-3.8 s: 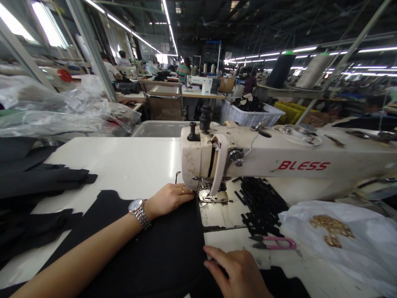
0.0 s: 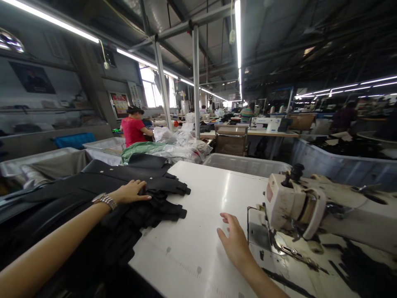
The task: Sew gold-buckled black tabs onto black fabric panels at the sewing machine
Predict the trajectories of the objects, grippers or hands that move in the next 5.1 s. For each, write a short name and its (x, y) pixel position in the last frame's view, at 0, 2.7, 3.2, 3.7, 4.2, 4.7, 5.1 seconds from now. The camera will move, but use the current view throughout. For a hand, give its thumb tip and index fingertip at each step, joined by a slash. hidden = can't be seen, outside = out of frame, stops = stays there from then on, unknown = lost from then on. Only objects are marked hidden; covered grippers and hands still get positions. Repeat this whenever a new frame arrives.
black fabric panel: (121, 178) (236, 276) (239, 284) stops
small black tab: hidden (322, 270) (280, 268) (274, 273) (275, 268) (273, 266) (272, 266)
gold metal buckle: hidden hidden hidden hidden hidden (286, 265) (273, 266)
left hand: (148, 194)/(146, 188) (271, 275)/(282, 268) (283, 280)/(287, 266) (278, 273)/(276, 277) (279, 274)/(277, 272) (276, 268)/(270, 269) (274, 262)/(267, 265)
right hand: (222, 226)/(220, 215) (317, 253)/(321, 250) (284, 261)/(279, 259) outside outside (292, 271)/(284, 265) (282, 265)/(276, 266)

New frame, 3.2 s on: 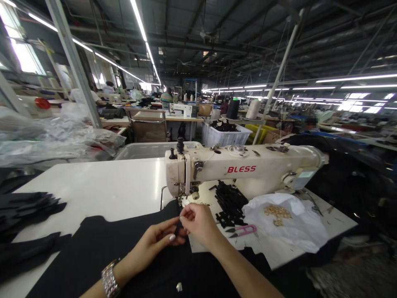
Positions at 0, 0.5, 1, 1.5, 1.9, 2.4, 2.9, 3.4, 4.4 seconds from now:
small black tab: (179, 225) (176, 231) (175, 227) (173, 228) (171, 229) (176, 228) (172, 232) stops
gold metal buckle: hidden hidden hidden (180, 220) (172, 228) (176, 226) (172, 231) stops
left hand: (176, 234)/(184, 220) (176, 230)/(179, 233) (175, 231)/(178, 229) (173, 228)/(172, 231) (171, 225)/(169, 230) (171, 230)/(174, 231) (174, 238)/(168, 236) (171, 232)/(162, 234) (174, 232)/(170, 231)
right hand: (182, 217)/(179, 219) (269, 214)/(266, 217) (270, 211)/(269, 216) (183, 222)/(179, 222) (178, 223)/(175, 225) (176, 224)/(177, 228) (175, 230)/(175, 234) (173, 233)/(177, 235) (173, 229)/(174, 236)

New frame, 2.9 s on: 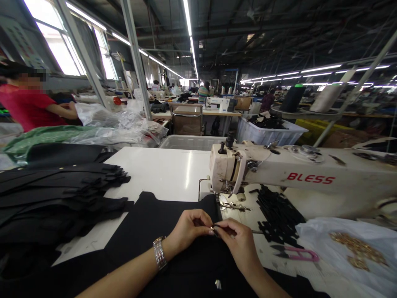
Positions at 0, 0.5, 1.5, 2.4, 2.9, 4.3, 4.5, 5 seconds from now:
black fabric panel: (172, 261) (172, 261) (172, 261) (179, 255) (185, 241) (187, 233) stops
small black tab: (213, 228) (214, 227) (214, 227) (214, 227) (217, 202) stops
left hand: (216, 235)/(209, 230) (214, 229)/(204, 226) (216, 229)/(211, 225) (213, 230)/(215, 230) (218, 211)/(215, 215) (213, 207)/(216, 208) (213, 203)/(217, 205) (213, 201)/(218, 204)
right hand: (216, 227)/(214, 230) (215, 230)/(217, 232) (215, 226)/(214, 231) (230, 253)/(226, 231) (226, 272)/(224, 245) (225, 267)/(223, 243) stops

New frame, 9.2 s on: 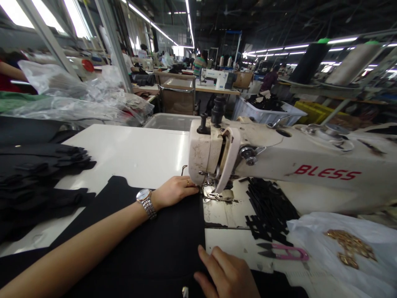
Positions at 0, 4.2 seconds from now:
black fabric panel: (26, 157) outside
left hand: (196, 190)/(201, 193) outside
right hand: (201, 269)/(198, 249) outside/(120, 258)

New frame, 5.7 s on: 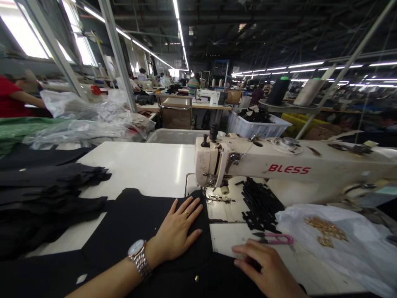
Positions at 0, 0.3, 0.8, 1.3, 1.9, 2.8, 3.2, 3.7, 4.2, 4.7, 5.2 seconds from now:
small black tab: hidden (250, 217) (241, 211) (204, 229) (198, 230) (194, 219) (195, 216) (194, 225) (193, 221) stops
gold metal buckle: hidden hidden hidden hidden hidden (201, 219) (197, 216) (195, 222) (194, 221) (192, 219) (191, 218)
right hand: (238, 257)/(233, 253) (255, 218)/(247, 217) (246, 213)/(244, 217) (205, 231)/(206, 231) (311, 222)/(309, 225) (201, 218)/(198, 217) (198, 218)/(198, 214) (194, 225)/(197, 224) (196, 221)/(193, 223) (196, 219)/(195, 223) (195, 221)/(195, 220)

